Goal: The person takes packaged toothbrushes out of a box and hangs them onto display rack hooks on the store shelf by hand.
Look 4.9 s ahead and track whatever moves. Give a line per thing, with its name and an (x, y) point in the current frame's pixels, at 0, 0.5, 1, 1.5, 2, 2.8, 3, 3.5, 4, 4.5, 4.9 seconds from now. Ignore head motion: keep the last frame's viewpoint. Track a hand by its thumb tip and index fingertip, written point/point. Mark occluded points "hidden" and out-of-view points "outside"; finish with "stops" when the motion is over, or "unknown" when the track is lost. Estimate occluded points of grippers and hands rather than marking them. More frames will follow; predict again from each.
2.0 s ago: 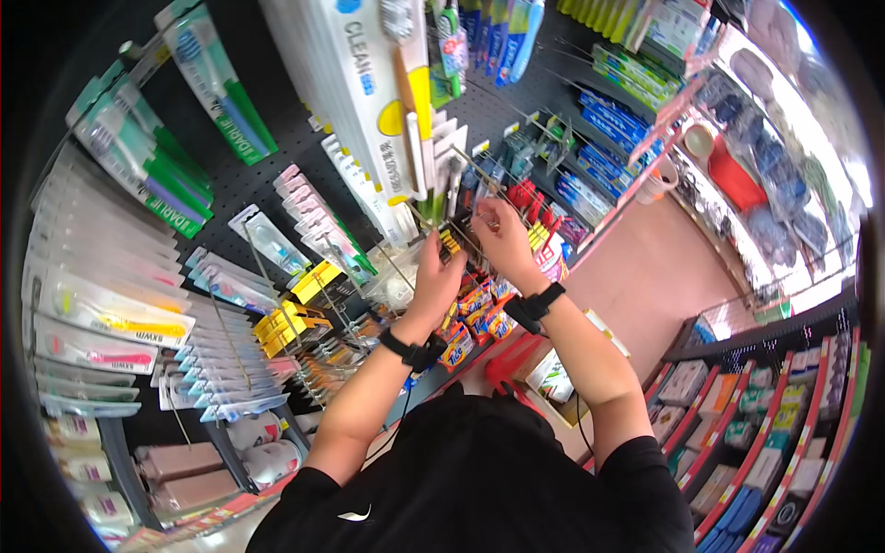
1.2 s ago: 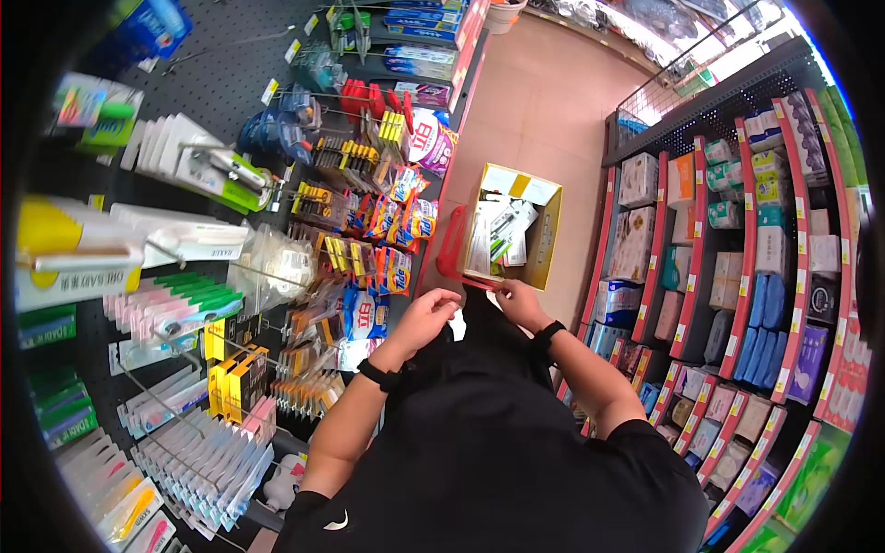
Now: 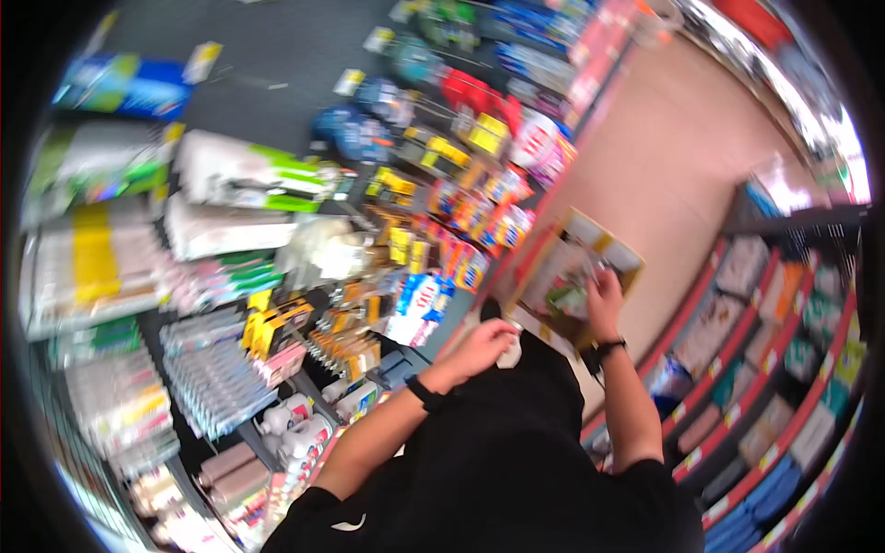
green and white toothbrush pack: (578, 286) (471, 323) (293, 268) (287, 232) (269, 187) stops
green and white toothbrush pack: hidden hidden hidden hidden hidden (581, 286) (581, 286) (570, 290) (564, 293) (499, 310) (330, 268)
left hand: (511, 338)/(519, 334) (490, 342)/(495, 318) (327, 294)/(326, 276) (303, 252)/(305, 235) (294, 232)/(290, 220) (512, 343)/(514, 341) (522, 343)/(524, 339) (507, 359)/(511, 356) (508, 355)/(513, 352) (486, 324)/(481, 290) (362, 296)/(364, 279)
right hand: (592, 280)/(594, 277) (480, 269)/(475, 271) (317, 282)/(305, 259) (307, 233)/(302, 216) (319, 200)/(322, 179) (557, 322)/(558, 316) (572, 294)/(585, 287) (586, 277)/(601, 263) (564, 287)/(574, 269) (494, 281)/(486, 272) (344, 283)/(328, 254)

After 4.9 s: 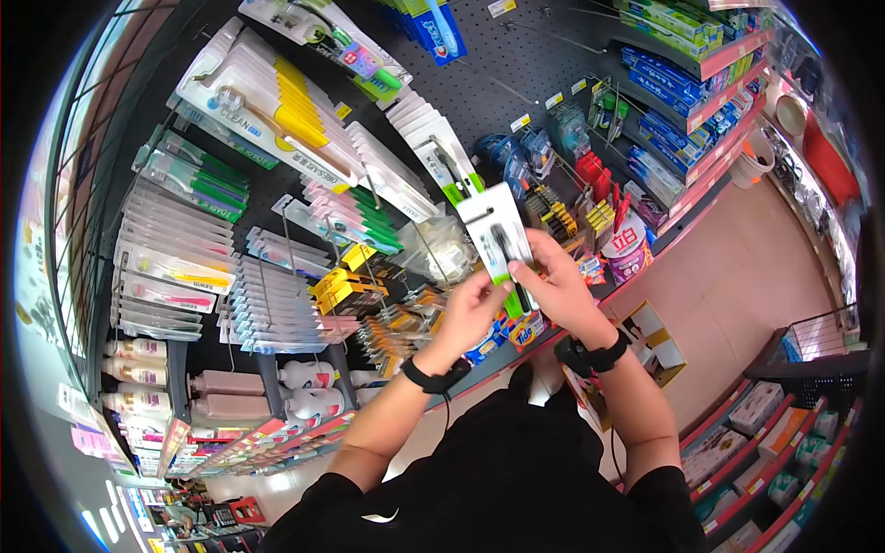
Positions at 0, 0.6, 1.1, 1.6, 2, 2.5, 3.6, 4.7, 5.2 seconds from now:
green and white toothbrush pack: (502, 250) (464, 202) (459, 174) stops
slim white toothbrush pack: hidden hidden hidden hidden hidden (623, 347) (621, 348) (437, 258) (444, 250)
left hand: (509, 285)/(513, 274) (480, 230)/(485, 223) (465, 237)/(462, 227) (562, 387)/(563, 385) (583, 392)/(585, 384) (561, 395)/(561, 393) (560, 389)/(563, 385) (395, 280)/(401, 271) (404, 268)/(411, 263)
right hand: (516, 264)/(511, 238) (482, 211)/(480, 192) (516, 232)/(521, 218) (589, 387)/(591, 386) (608, 365)/(616, 358) (612, 345)/(623, 334) (626, 354)/(628, 355) (427, 265)/(421, 247) (431, 255)/(427, 243)

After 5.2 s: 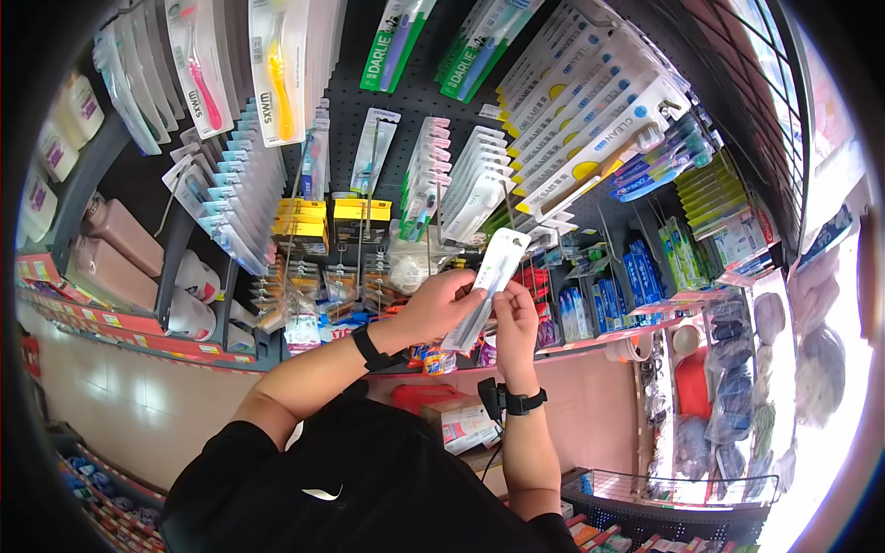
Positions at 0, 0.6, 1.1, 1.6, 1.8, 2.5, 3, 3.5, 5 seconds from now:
slim white toothbrush pack: (487, 290) (476, 221) stops
yellow cardboard box: (467, 431) (467, 431) (467, 431) (480, 433) (479, 433) (483, 425) (492, 412) stops
left hand: (484, 293)/(480, 289) (460, 265)/(453, 230) (402, 380)/(408, 379) (387, 383)/(392, 383) (377, 379)/(381, 378) (278, 393)/(275, 394) (309, 382)/(309, 386) (303, 407)/(305, 411) (464, 440)/(464, 433)
right hand: (499, 296)/(497, 283) (493, 245)/(496, 238) (448, 404)/(452, 399) (435, 448)/(445, 436) (435, 443)/(444, 436) (442, 427)/(447, 423) (450, 420)/(458, 415) (458, 428)/(456, 424) (492, 415)/(502, 400)

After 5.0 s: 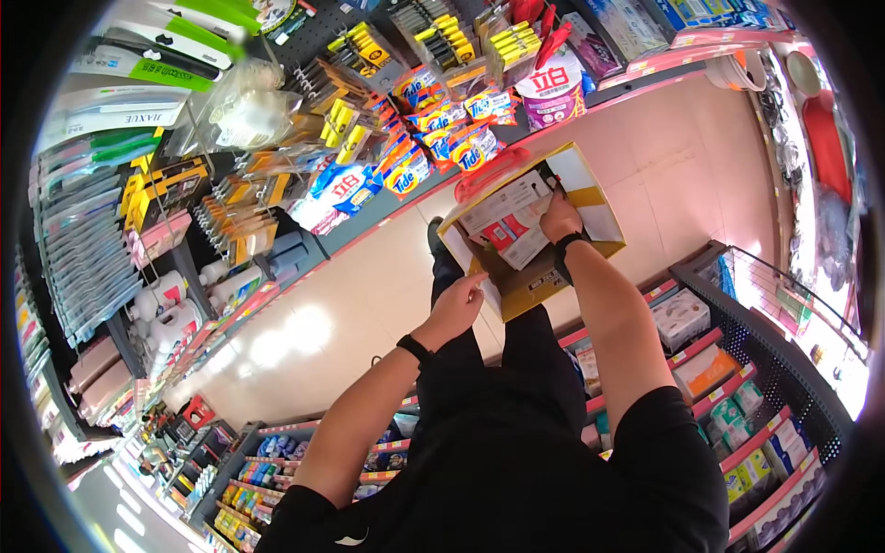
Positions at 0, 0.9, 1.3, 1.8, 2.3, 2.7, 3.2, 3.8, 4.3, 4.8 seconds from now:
red and white Colgate toothbrush pack: (542, 210) (541, 292) (497, 362) (522, 403) (530, 408) (516, 407) (519, 359) (401, 338) (321, 316) (313, 317)
left hand: (480, 295)/(484, 277) (511, 327)/(510, 288) (501, 438)/(516, 387) (522, 467)/(537, 422) (531, 476)/(546, 429) (523, 479)/(537, 426) (498, 453)/(527, 402) (384, 448)/(433, 393) (335, 416)/(369, 379) (345, 429)/(362, 367)
right hand: (545, 216)/(558, 186) (628, 246)/(597, 245) (555, 393)/(528, 364) (560, 435)/(534, 416) (568, 431)/(541, 420) (552, 424)/(534, 416) (553, 396)/(530, 378) (474, 366)/(453, 353) (397, 372)/(385, 352) (392, 379)/(376, 357)

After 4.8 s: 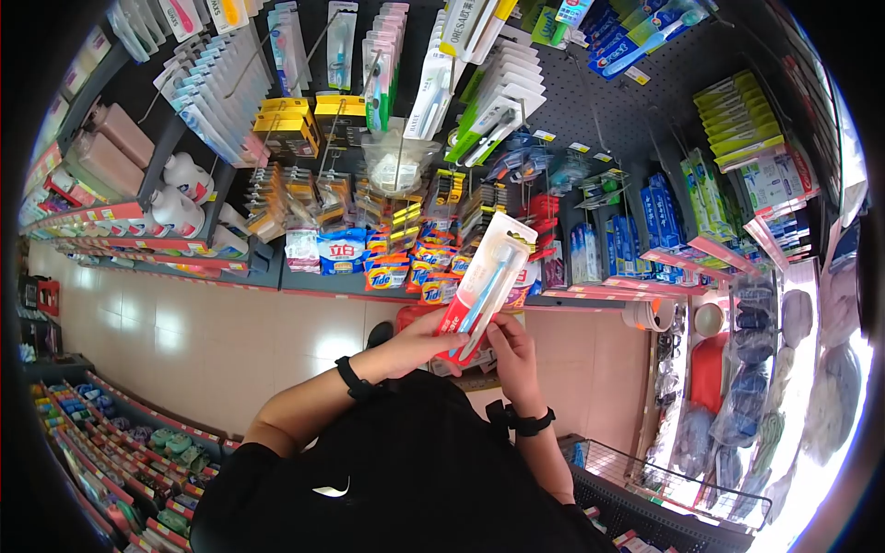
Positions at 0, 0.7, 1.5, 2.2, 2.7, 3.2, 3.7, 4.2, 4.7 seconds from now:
red and white Colgate toothbrush pack: (485, 289) (489, 288) (504, 291) (493, 292) (486, 290) (493, 292) (500, 291) (509, 286) (568, 284)
left hand: (466, 336)/(479, 319) (469, 341)/(481, 316) (460, 341)/(483, 314) (453, 342)/(477, 313) (448, 339)/(471, 312) (455, 342)/(477, 317) (461, 342)/(483, 315) (467, 350)/(486, 318) (523, 338)/(538, 321)
right hand: (492, 326)/(482, 319) (497, 326)/(487, 319) (515, 324)/(504, 318) (511, 323)/(498, 321) (502, 319)/(489, 316) (507, 324)/(495, 318) (508, 325)/(498, 319) (515, 325)/(503, 319) (551, 330)/(553, 311)

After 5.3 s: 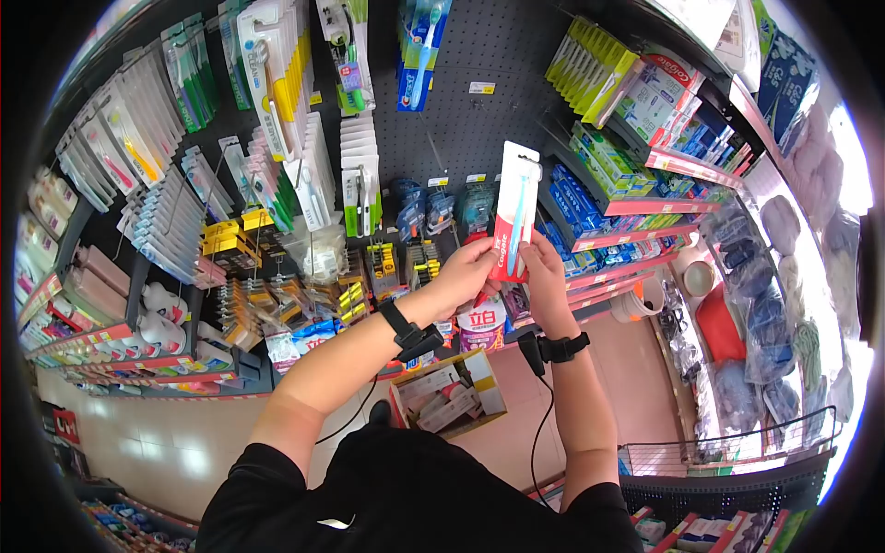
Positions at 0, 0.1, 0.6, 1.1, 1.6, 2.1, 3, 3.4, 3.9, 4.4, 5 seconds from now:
red and white Colgate toothbrush pack: (514, 212) (515, 212) (508, 195) (491, 177) (475, 146) (475, 135) hidden hidden hidden hidden hidden
left hand: (499, 249)/(512, 251) (500, 245)/(513, 247) (486, 231)/(495, 230) (483, 215)/(487, 209) (464, 188)/(463, 171) (448, 292)/(456, 292) (419, 429)/(420, 424) (432, 430)/(433, 427) (439, 421)/(440, 416) (443, 422)/(442, 417) (443, 402)/(436, 402)
right hand: (524, 246)/(520, 229) (525, 244)/(520, 228) (510, 225)/(513, 214) (493, 205)/(497, 194) (477, 171)/(484, 163) (479, 221)/(484, 213) (453, 432)/(453, 432) (450, 430)/(451, 428) stops

